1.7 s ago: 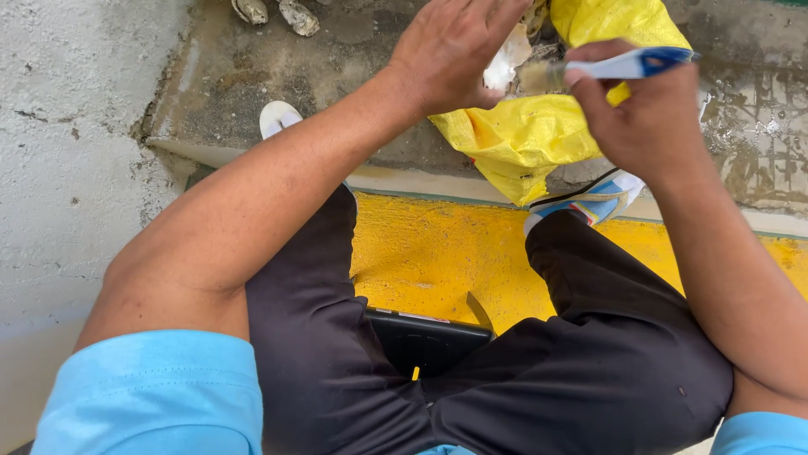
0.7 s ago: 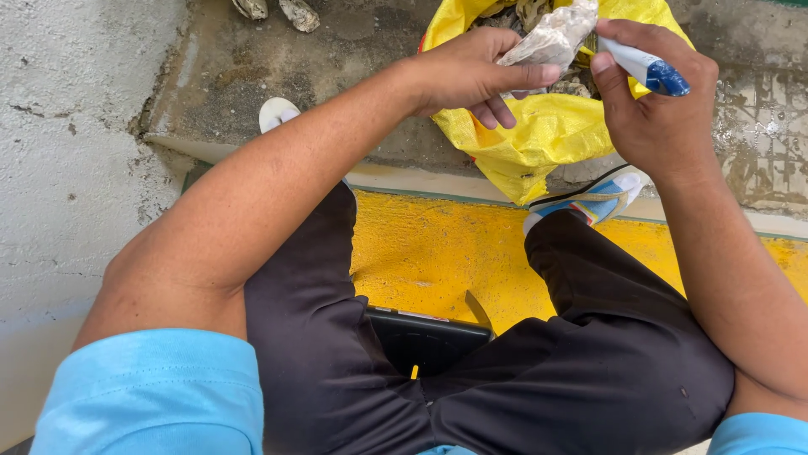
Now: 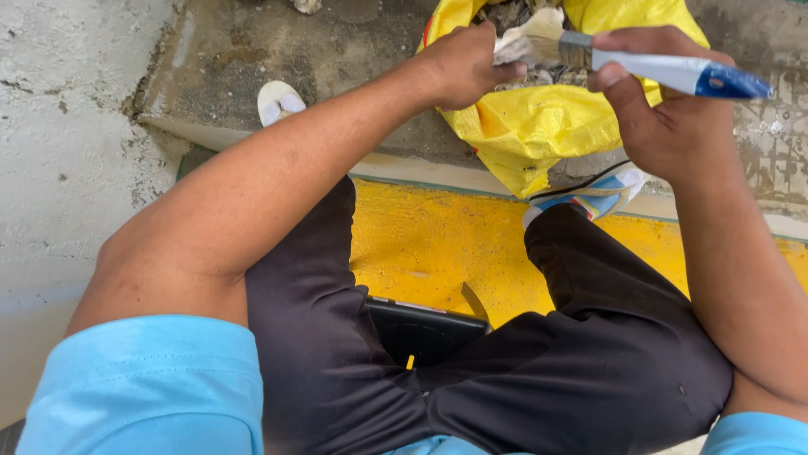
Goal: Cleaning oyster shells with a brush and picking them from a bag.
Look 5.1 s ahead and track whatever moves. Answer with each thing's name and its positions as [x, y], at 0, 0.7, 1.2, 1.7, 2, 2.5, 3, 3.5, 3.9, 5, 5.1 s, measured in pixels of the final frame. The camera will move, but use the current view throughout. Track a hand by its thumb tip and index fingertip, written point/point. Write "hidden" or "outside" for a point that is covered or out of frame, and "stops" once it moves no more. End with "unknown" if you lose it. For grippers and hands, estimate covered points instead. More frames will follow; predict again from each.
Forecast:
paintbrush with white and blue handle: [638, 64] [641, 60] [654, 55] [670, 47] [642, 40] [634, 43] [652, 41] [626, 48] [646, 52] [615, 94] [589, 84]
large white oyster shell: [528, 40] [518, 44] [517, 43] [523, 40] [559, 77] [563, 56] [520, 16] [498, 12] [506, 8] [510, 20] [507, 19]
left hand: [524, 75]/[485, 55] [524, 80]/[486, 65] [521, 72]/[482, 73] [529, 68]/[502, 44] [553, 104]/[540, 99] [538, 104]/outside [490, 60]/outside [476, 46]/outside [475, 41]/outside [478, 53]/outside [482, 57]/[482, 0]
right hand: [618, 73]/[614, 57] [629, 58]/[636, 39] [648, 61]/[635, 47] [638, 61]/[640, 49] [633, 42]/[629, 22] [608, 47]/[620, 33] [626, 66]/[616, 55] [635, 67]/[622, 57] [627, 77]/[614, 68] [613, 113]/[598, 112] [598, 115]/[588, 115]

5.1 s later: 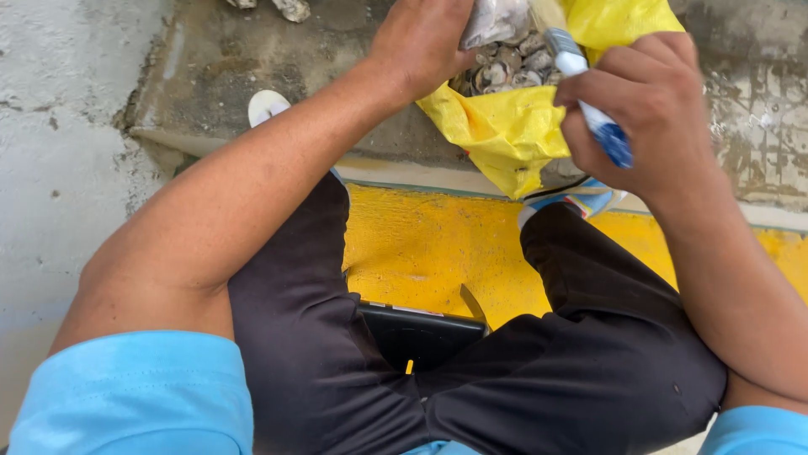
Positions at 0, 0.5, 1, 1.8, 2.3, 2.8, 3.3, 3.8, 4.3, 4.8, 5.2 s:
paintbrush with white and blue handle: [577, 82] [581, 85] [595, 74] [562, 95] [568, 98] [604, 54] [584, 70] [590, 79] [641, 39] [623, 40] [632, 46]
left hand: [471, 59]/[469, 3] [470, 67]/[470, 1] [470, 71]/outside [475, 75]/outside [475, 74]/outside [486, 71]/[468, 8] [492, 77]/outside [490, 70]/[480, 1] [498, 60]/[481, 9] [497, 64]/outside [498, 66]/outside
right hand: [587, 113]/[577, 113] [578, 115]/[567, 112] [578, 102]/[569, 101] [555, 128]/[552, 120] [575, 106]/[567, 108] [589, 74]/[575, 78] [570, 83]/[560, 82] [588, 68]/[577, 74] [633, 49]/[612, 51] [609, 49]/[600, 52] [635, 41]/[618, 58]

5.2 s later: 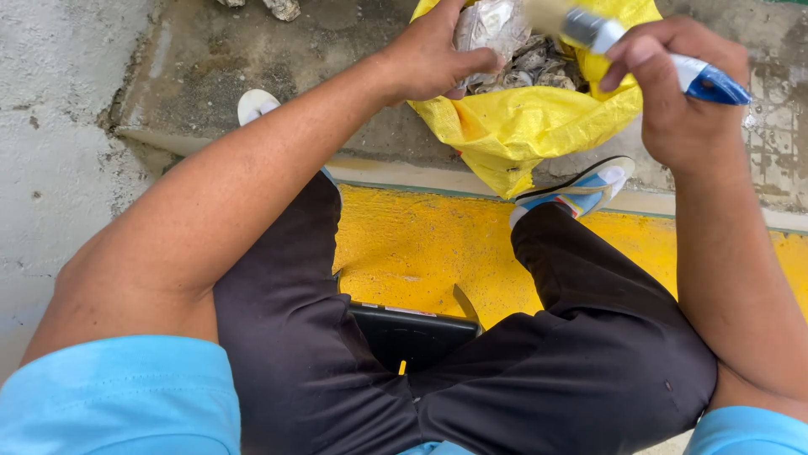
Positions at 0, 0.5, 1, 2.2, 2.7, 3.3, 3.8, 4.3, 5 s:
paintbrush with white and blue handle: [631, 48] [644, 40] [626, 58] [581, 69] [640, 65] [631, 62] [631, 50] [590, 64] [612, 49]
large white oyster shell: [492, 29] [502, 37] [492, 42] [488, 23] [477, 26] [483, 37] [483, 43] [475, 58] [484, 57]
left hand: [496, 66]/outside [500, 76]/outside [490, 85]/[488, 14] [481, 3]/[486, 6] outside/[481, 2] outside/[489, 1] [476, 2]/[489, 28] [494, 20]/[492, 12] [495, 21]/[499, 18]
right hand: [635, 44]/[616, 60] [641, 40]/[627, 56] [644, 46]/[627, 61] [604, 71]/[599, 81] [644, 66]/[627, 78] [620, 65]/[615, 74] [653, 65]/[628, 72] [588, 72]/[576, 77] [594, 49]/[594, 59]

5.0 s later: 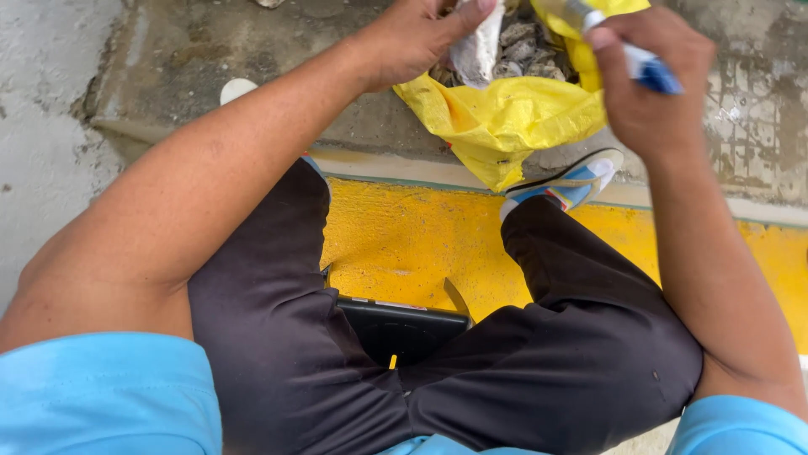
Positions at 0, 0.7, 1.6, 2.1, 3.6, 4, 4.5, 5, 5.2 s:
paintbrush with white and blue handle: [609, 38] [599, 44] [622, 39] [601, 45] [589, 49] [585, 75] [577, 56] [542, 70] [533, 89]
large white oyster shell: [477, 45] [469, 46] [477, 52] [467, 56] [444, 66] [451, 81] [446, 72] [442, 64] [449, 57]
left hand: [490, 7]/[493, 4] [491, 15]/[490, 3] [490, 8]/[492, 11] [491, 15]/[490, 18] outside/[464, 41] [473, 15]/[468, 64] [470, 5]/[474, 45] outside/[467, 51] outside/[466, 54]
right hand: [591, 38]/[590, 48] [613, 28]/[598, 40] [601, 45]/[598, 48] [574, 62]/[578, 65] [572, 51]/[573, 46] [572, 78]/[566, 79] [557, 64]/[563, 61] [531, 83]/[534, 77] [542, 80]/[537, 78]

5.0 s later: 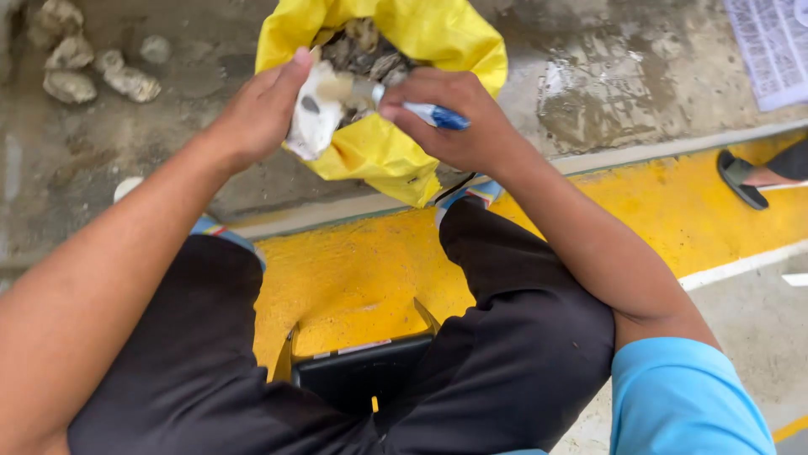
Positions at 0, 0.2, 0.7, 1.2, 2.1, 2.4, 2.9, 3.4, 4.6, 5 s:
paintbrush with white and blue handle: [396, 101] [392, 121] [410, 78] [408, 71] [433, 67] [402, 134] [405, 95] [398, 134] [428, 64] [393, 6]
large white oyster shell: [313, 111] [316, 104] [314, 107] [317, 99] [310, 98] [299, 88] [280, 75] hidden outside [306, 43]
left hand: [304, 50]/[336, 91] [299, 54]/[335, 95] [296, 48]/[329, 72] [292, 41]/[338, 83] [287, 48]/[321, 62] [278, 41]/[317, 51] [271, 34]/[307, 42] unknown
right hand: [389, 115]/[392, 108] [395, 113]/[392, 110] [408, 85]/[406, 85] [393, 85]/[396, 82] [414, 80]/[417, 80] [405, 131]/[402, 129] [401, 107]/[404, 104] [391, 151]/[395, 140] [404, 98]/[393, 92] [390, 30]/[381, 23]

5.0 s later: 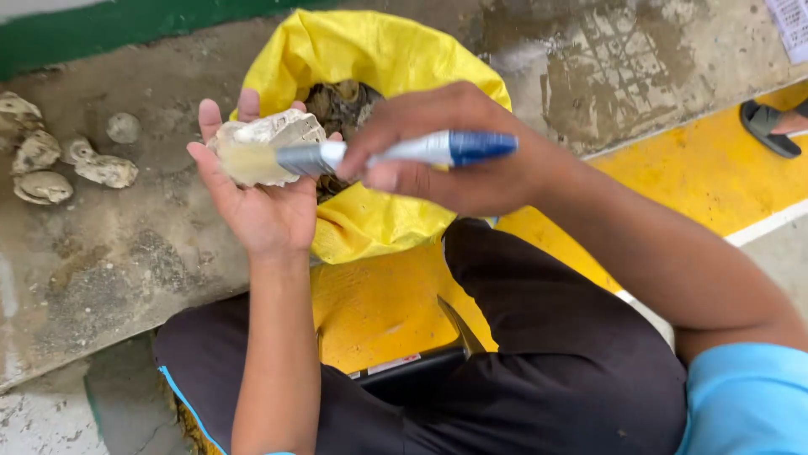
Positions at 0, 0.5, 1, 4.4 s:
paintbrush with white and blue handle: [366, 154] [369, 143] [364, 161] [373, 189]
large white oyster shell: [268, 148] [260, 176] [282, 179] [39, 189]
left hand: [189, 159]/[213, 109] [189, 189]/[206, 147] [197, 200]/[208, 155] unknown
right hand: [370, 188]/[357, 177] [363, 165]/[352, 158] [366, 165]/[356, 164] [374, 211]/[364, 202]

